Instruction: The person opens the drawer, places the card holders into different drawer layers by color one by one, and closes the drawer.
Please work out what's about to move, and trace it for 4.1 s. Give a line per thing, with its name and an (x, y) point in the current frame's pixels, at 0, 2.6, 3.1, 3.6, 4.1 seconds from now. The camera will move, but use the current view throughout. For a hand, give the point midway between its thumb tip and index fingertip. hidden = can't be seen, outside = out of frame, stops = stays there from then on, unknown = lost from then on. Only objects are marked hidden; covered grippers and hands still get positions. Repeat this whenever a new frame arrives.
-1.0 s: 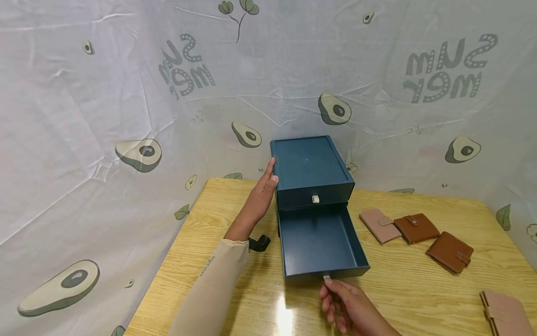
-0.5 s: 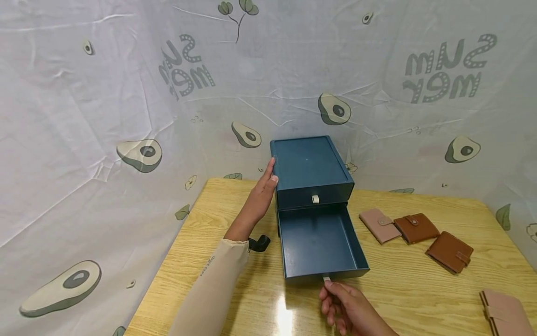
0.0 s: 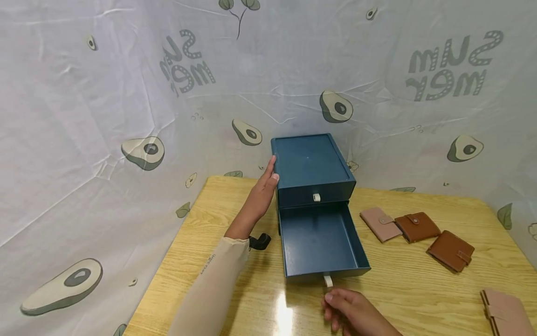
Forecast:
plain pink card holder: (508, 315) hidden hidden (464, 275) (424, 248)

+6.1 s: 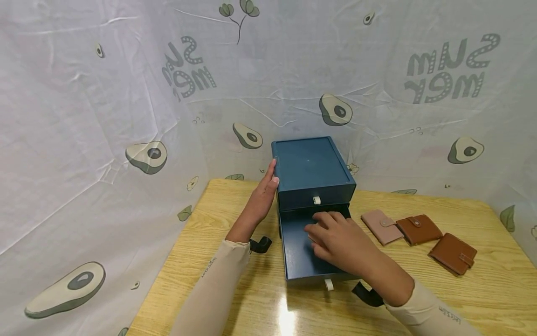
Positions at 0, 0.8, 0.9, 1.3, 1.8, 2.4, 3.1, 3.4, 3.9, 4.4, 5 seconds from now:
plain pink card holder: (317, 237) (311, 246) (311, 245) (322, 249) stops
pink card holder with snap button: (382, 226) (382, 226) (382, 226) (382, 226) (382, 226) hidden hidden hidden (368, 220) stops
right hand: (302, 237) (296, 238) (297, 238) (306, 235) (322, 227) (351, 208) (356, 212) (359, 214) (360, 218) stops

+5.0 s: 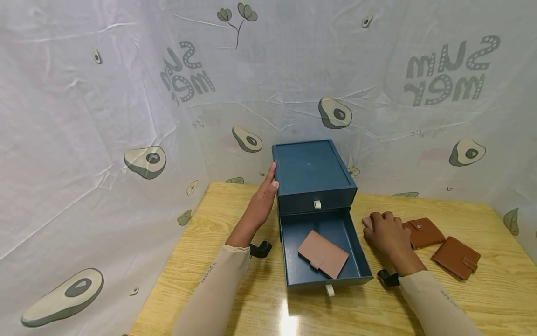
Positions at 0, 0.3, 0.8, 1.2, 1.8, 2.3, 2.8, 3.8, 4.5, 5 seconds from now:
pink card holder with snap button: (368, 222) (368, 222) (368, 223) (368, 222) (369, 222) (370, 224) (372, 222) (368, 216) (350, 224) (334, 231)
right hand: (362, 221) (362, 221) (363, 221) (362, 220) (360, 219) (362, 220) (362, 217) (356, 212) (339, 219) (323, 227)

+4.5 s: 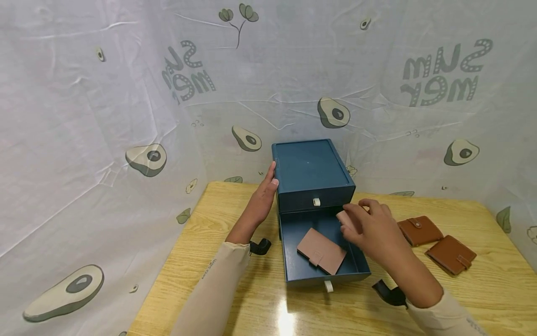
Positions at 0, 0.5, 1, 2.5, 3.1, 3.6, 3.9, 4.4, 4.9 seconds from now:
pink card holder with snap button: (348, 221) (333, 229) (324, 232) (316, 238) (315, 249) (321, 247) stops
right hand: (337, 217) (321, 224) (313, 227) (304, 234) (306, 236) (313, 264) (320, 294) (319, 307) (315, 302)

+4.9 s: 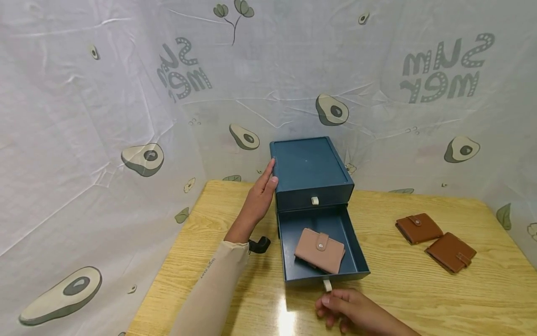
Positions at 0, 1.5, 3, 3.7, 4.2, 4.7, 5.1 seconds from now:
blue middle drawer: (321, 245) (320, 239) (313, 220) (312, 214) stops
right hand: (314, 302) (310, 276) (302, 231) (301, 222) (301, 222) (303, 233) (301, 240)

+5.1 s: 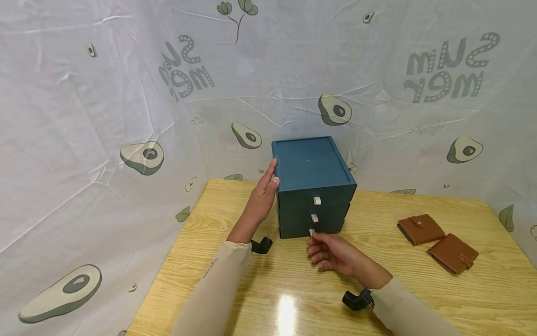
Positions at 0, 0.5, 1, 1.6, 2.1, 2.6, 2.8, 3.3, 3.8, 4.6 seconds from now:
blue bottom drawer: (311, 229) (310, 229) (311, 230) (314, 235) (315, 242) (317, 249) (318, 252) (320, 256) stops
right hand: (303, 240) (303, 236) (302, 236) (305, 248) (308, 264) (311, 278) (312, 285) (315, 296) (332, 295) (399, 244)

